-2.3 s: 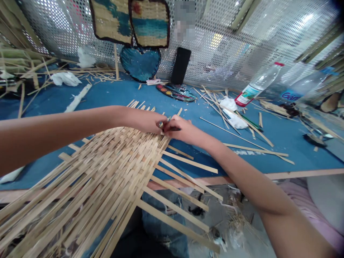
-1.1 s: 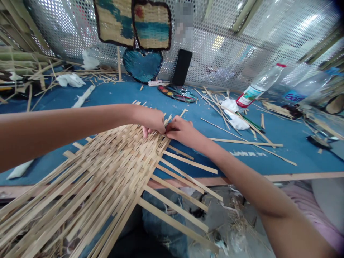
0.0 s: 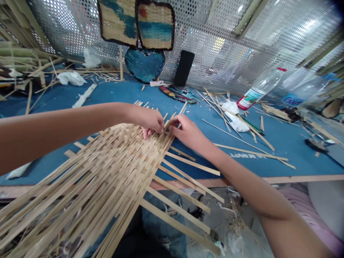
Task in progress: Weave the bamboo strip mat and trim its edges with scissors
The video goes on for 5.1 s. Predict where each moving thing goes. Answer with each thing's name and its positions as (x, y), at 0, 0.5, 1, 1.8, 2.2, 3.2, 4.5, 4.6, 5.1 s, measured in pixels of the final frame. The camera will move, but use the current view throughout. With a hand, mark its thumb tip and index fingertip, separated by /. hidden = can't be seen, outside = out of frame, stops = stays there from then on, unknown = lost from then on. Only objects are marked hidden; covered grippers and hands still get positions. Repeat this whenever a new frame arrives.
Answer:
long bamboo strip: (226, 147) (225, 161) (220, 161) (217, 157) (217, 157) (216, 160) (217, 165) stops
right hand: (170, 127)/(170, 127) (177, 127)/(179, 135) (175, 137)/(177, 139) (182, 142)/(183, 141) (181, 142)/(182, 140) (177, 140)/(181, 145) (177, 142)/(181, 145) (178, 143)/(182, 144) (184, 143)/(181, 143)

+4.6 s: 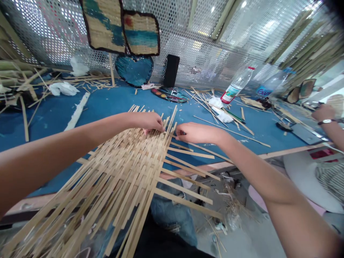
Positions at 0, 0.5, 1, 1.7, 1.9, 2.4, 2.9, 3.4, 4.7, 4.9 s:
long bamboo strip: (212, 153) (213, 153) (212, 155) (207, 150) (206, 149) (200, 146) (198, 146) (199, 146) (194, 147) (197, 144)
left hand: (164, 132)/(159, 133) (166, 133)/(159, 134) (163, 132)/(159, 134) (162, 131)/(158, 133) (162, 132)/(158, 132) (159, 129)/(158, 129) (155, 123)/(153, 128) (163, 112)/(159, 126) unknown
right hand: (177, 138)/(180, 139) (182, 138)/(179, 139) (176, 137)/(174, 135) (174, 129)/(177, 132) (166, 124)/(165, 127) (161, 131)/(160, 130) (162, 130)/(160, 130) (162, 130)/(160, 130) (164, 125)/(164, 127) (165, 123)/(164, 125)

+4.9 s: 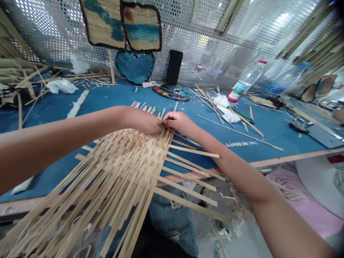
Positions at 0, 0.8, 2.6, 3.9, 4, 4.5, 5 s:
woven bamboo strip mat: (128, 162) (130, 156) (129, 157) (130, 156) (130, 156) (130, 155) (131, 159)
left hand: (160, 131)/(157, 134) (165, 118)/(167, 114) (165, 112)/(166, 110) (161, 113)/(165, 110) (161, 113)/(165, 110) (160, 112)/(161, 110) (166, 113)/(163, 105)

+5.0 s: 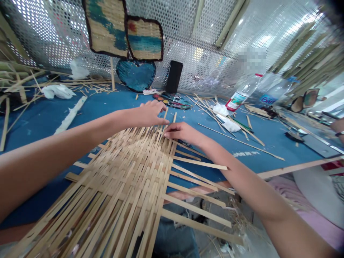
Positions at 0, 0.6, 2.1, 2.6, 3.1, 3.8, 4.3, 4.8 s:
long bamboo strip: (204, 157) (202, 155) (208, 158) (208, 156) (209, 156) (212, 153) (223, 146) (237, 131)
left hand: (169, 121)/(165, 113) (159, 134)/(155, 135) unknown
right hand: (164, 136)/(163, 137) (163, 134)/(164, 133) (174, 148)/(169, 146) (175, 147)/(170, 145) (176, 148)/(171, 145) (179, 146)/(177, 139) (189, 140)/(182, 134) (203, 118)/(202, 117)

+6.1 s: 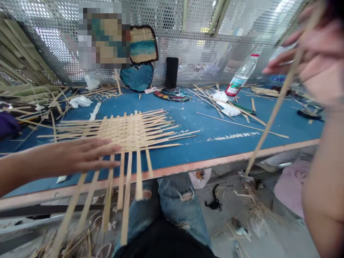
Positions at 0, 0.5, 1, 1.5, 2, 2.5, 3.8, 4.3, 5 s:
long bamboo strip: (218, 126) (208, 133) (185, 146) (196, 134) (166, 148) (164, 146) (162, 144) (159, 146) (156, 145)

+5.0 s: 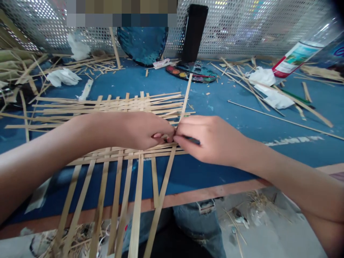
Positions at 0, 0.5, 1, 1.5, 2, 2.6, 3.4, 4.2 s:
long bamboo strip: (174, 150) (174, 149) (173, 151) (172, 153) (160, 157) (160, 155) stops
left hand: (159, 138)/(156, 144) (164, 138)/(163, 145) (163, 143)/(161, 152) (184, 137)/(170, 143) (182, 128)/(169, 142) (164, 118)/(151, 125) (151, 131)/(144, 139) (153, 131)/(147, 140)
right hand: (175, 138)/(178, 145) (177, 147)/(179, 150) (178, 147)/(181, 151) (182, 138)/(196, 148) (178, 142)/(167, 146) (176, 142)/(164, 143) (180, 135)/(174, 140) (179, 134)/(180, 133)

